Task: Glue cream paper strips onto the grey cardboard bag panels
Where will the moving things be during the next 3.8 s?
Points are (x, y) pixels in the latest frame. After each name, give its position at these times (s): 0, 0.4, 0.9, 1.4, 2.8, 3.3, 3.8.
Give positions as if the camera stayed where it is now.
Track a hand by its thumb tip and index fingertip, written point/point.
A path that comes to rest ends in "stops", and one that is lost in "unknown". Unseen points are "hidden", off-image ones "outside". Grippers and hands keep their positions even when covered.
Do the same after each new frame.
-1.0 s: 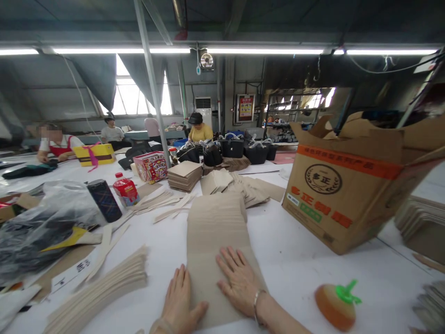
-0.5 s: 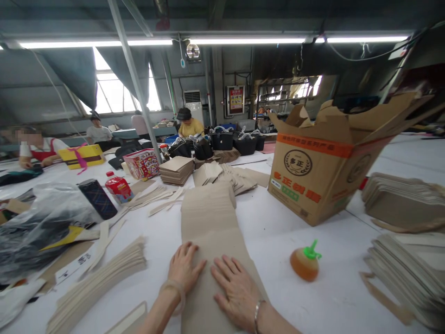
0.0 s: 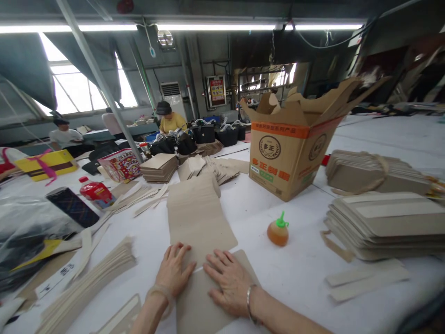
amber glue bottle with green nozzle: (278, 232) (278, 232) (278, 232) (278, 232) (298, 264) (287, 286) (283, 290)
grey cardboard panel: (214, 297) (217, 296) (218, 308) (219, 300) stops
grey cardboard panel: (203, 241) (205, 241) (206, 252) stops
left hand: (191, 263)/(190, 249) (194, 267)/(193, 254) (202, 300)/(200, 281) outside/(214, 308) outside/(225, 320) outside/(225, 318) outside/(225, 319)
right hand: (208, 298)/(202, 269) (224, 269)/(222, 258) (239, 284)/(233, 270) (280, 234)/(290, 222) (304, 264)/(298, 247) (290, 302)/(289, 262) (286, 305)/(281, 268)

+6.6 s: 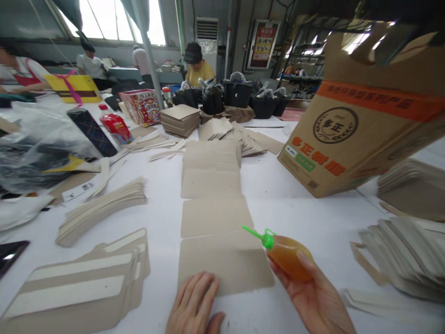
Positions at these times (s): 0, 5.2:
amber glue bottle with green nozzle: (289, 257) (265, 214)
left hand: (217, 307)/(216, 282) (178, 241)/(187, 232)
right hand: (298, 251)/(287, 241) (268, 213)/(274, 205)

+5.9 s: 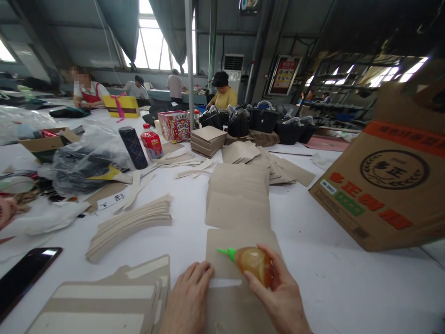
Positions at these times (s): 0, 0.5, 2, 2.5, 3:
amber glue bottle with green nozzle: (254, 264) (256, 265) (307, 263) (286, 259) (259, 255)
right hand: (249, 272)/(257, 247) (250, 274)/(257, 247) (312, 262)/(322, 256) (289, 258)/(300, 252) (258, 254)/(269, 245)

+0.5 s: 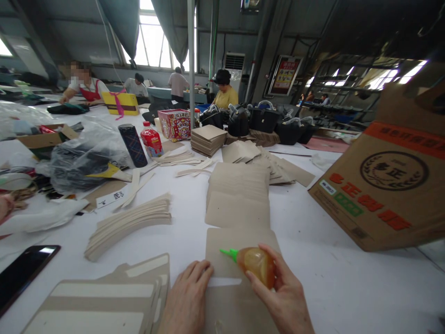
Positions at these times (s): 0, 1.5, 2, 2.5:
amber glue bottle with green nozzle: (256, 264) (306, 263) (286, 259) (259, 254)
right hand: (251, 273)/(258, 247) (312, 262)/(321, 257) (289, 258)/(300, 252) (259, 253)/(269, 245)

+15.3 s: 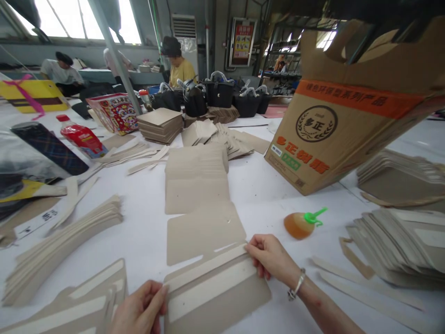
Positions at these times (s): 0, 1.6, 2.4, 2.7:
left hand: (170, 281)/(165, 308) (174, 276)/(165, 301) (172, 277)/(167, 300) (168, 281)/(165, 292)

